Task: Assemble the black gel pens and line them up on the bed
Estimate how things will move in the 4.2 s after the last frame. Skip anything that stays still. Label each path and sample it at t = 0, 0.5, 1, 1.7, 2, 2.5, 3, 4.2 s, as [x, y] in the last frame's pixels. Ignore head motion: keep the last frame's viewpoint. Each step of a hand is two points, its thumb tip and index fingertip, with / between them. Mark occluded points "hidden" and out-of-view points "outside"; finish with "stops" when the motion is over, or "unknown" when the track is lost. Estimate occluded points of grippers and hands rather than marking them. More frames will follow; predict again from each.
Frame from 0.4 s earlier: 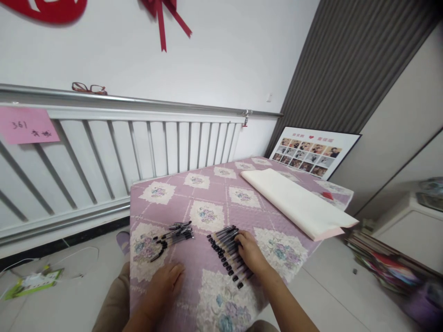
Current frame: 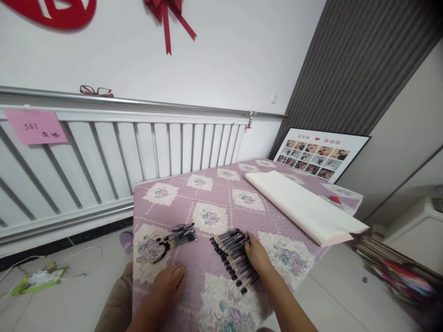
clear gel pen barrel with black grip: hidden hidden hidden [183, 238] [184, 237] [181, 254] stops
clear and black pen cap: hidden hidden [160, 249] [173, 258] [173, 258] [170, 260] hidden [181, 273]
left hand: [184, 276]/[188, 273] [181, 273]/[187, 269] [156, 256]/[158, 246] [167, 263]/[174, 254] [166, 263]/[173, 256] [165, 265]/[170, 259] [169, 270]/[174, 265] [174, 258]/[178, 253]
right hand: [248, 242]/[245, 231] [234, 239]/[232, 228] [191, 262]/[186, 259] [199, 239]/[196, 237] [196, 237]/[196, 237] [196, 247]/[196, 249] [192, 260]/[189, 259] [195, 257]/[193, 256]

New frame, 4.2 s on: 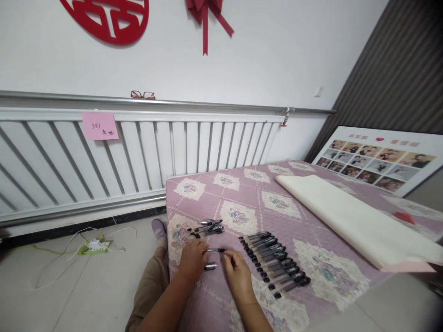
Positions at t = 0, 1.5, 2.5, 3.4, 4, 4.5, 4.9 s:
clear gel pen barrel with black grip: [213, 250] [203, 247] [212, 260] stops
left hand: [205, 251]/[209, 247] [202, 250]/[208, 241] [211, 261]/[216, 260] stops
right hand: [227, 254]/[224, 253] [223, 257]/[219, 255] [222, 263]/[221, 262] stops

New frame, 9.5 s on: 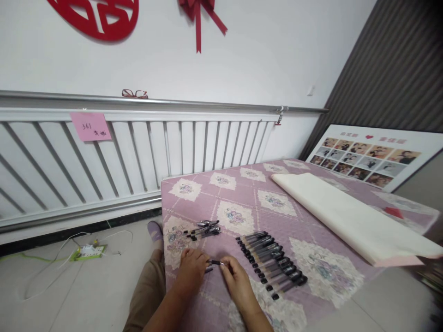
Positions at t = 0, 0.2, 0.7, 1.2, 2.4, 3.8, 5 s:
clear gel pen barrel with black grip: [211, 262] [211, 261] [211, 261] [210, 262] [206, 254] stops
small silver pen tip cone: [223, 264] [223, 264] [223, 263] hidden [216, 251] stops
left hand: [206, 260]/[210, 261] [207, 260]/[210, 261] [207, 261]/[210, 261] [206, 261]/[209, 264] [201, 256]/[205, 255] [201, 256]/[205, 255] [200, 254]/[204, 251]
right hand: [222, 263]/[220, 264] [222, 263]/[220, 264] [222, 265]/[219, 264] [221, 265]/[218, 267] [227, 260]/[228, 250] [236, 256]/[231, 263] [218, 258]/[216, 251]

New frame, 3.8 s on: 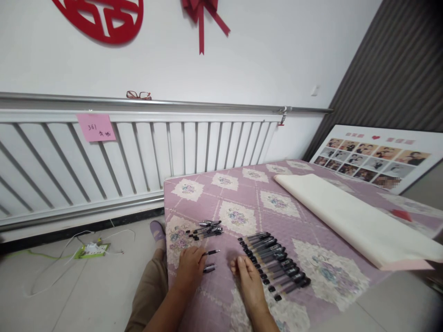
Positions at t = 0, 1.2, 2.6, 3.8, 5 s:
clear gel pen barrel with black grip: [208, 254] [207, 251] [202, 248] [211, 259] [217, 261]
clear and black pen cap: [209, 268] [209, 268] [205, 267] [239, 262] [232, 265]
small silver pen tip cone: [219, 251] [217, 249] [211, 244] [222, 260] hidden
left hand: [203, 255]/[207, 255] [202, 254]/[206, 251] [199, 252]/[204, 245] [207, 261]/[211, 258] [209, 264]/[213, 258]
right hand: [238, 256]/[233, 264] [220, 258]/[218, 251] [212, 274]/[204, 264] [232, 259]/[233, 257] [226, 262]/[227, 259]

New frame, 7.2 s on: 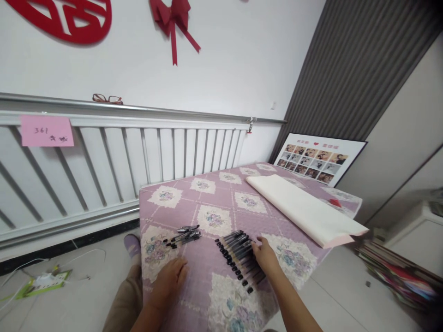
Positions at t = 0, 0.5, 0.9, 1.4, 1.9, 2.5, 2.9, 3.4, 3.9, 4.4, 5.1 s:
clear gel pen barrel with black grip: hidden hidden hidden [183, 243] [185, 246] [190, 255] [190, 255] [188, 256] [179, 250] [181, 248] [187, 260]
left hand: [186, 266]/[190, 264] [183, 263]/[188, 260] [181, 259]/[186, 257] [178, 257]/[184, 255] [174, 257]/[180, 248] [182, 263]/[186, 255] [181, 262]/[185, 262] [180, 262]/[186, 255] [177, 256]/[181, 252] [176, 256]/[181, 247] [184, 262]/[191, 258]
right hand: [253, 241]/[255, 237] [205, 242]/[202, 242] [189, 234]/[183, 226] [192, 240]/[185, 235] [195, 246]/[192, 242] [207, 246]/[203, 245] [201, 261]/[200, 249] [209, 260]/[206, 254] [206, 252]/[202, 250] [203, 229]/[199, 229] [202, 256]/[204, 254]

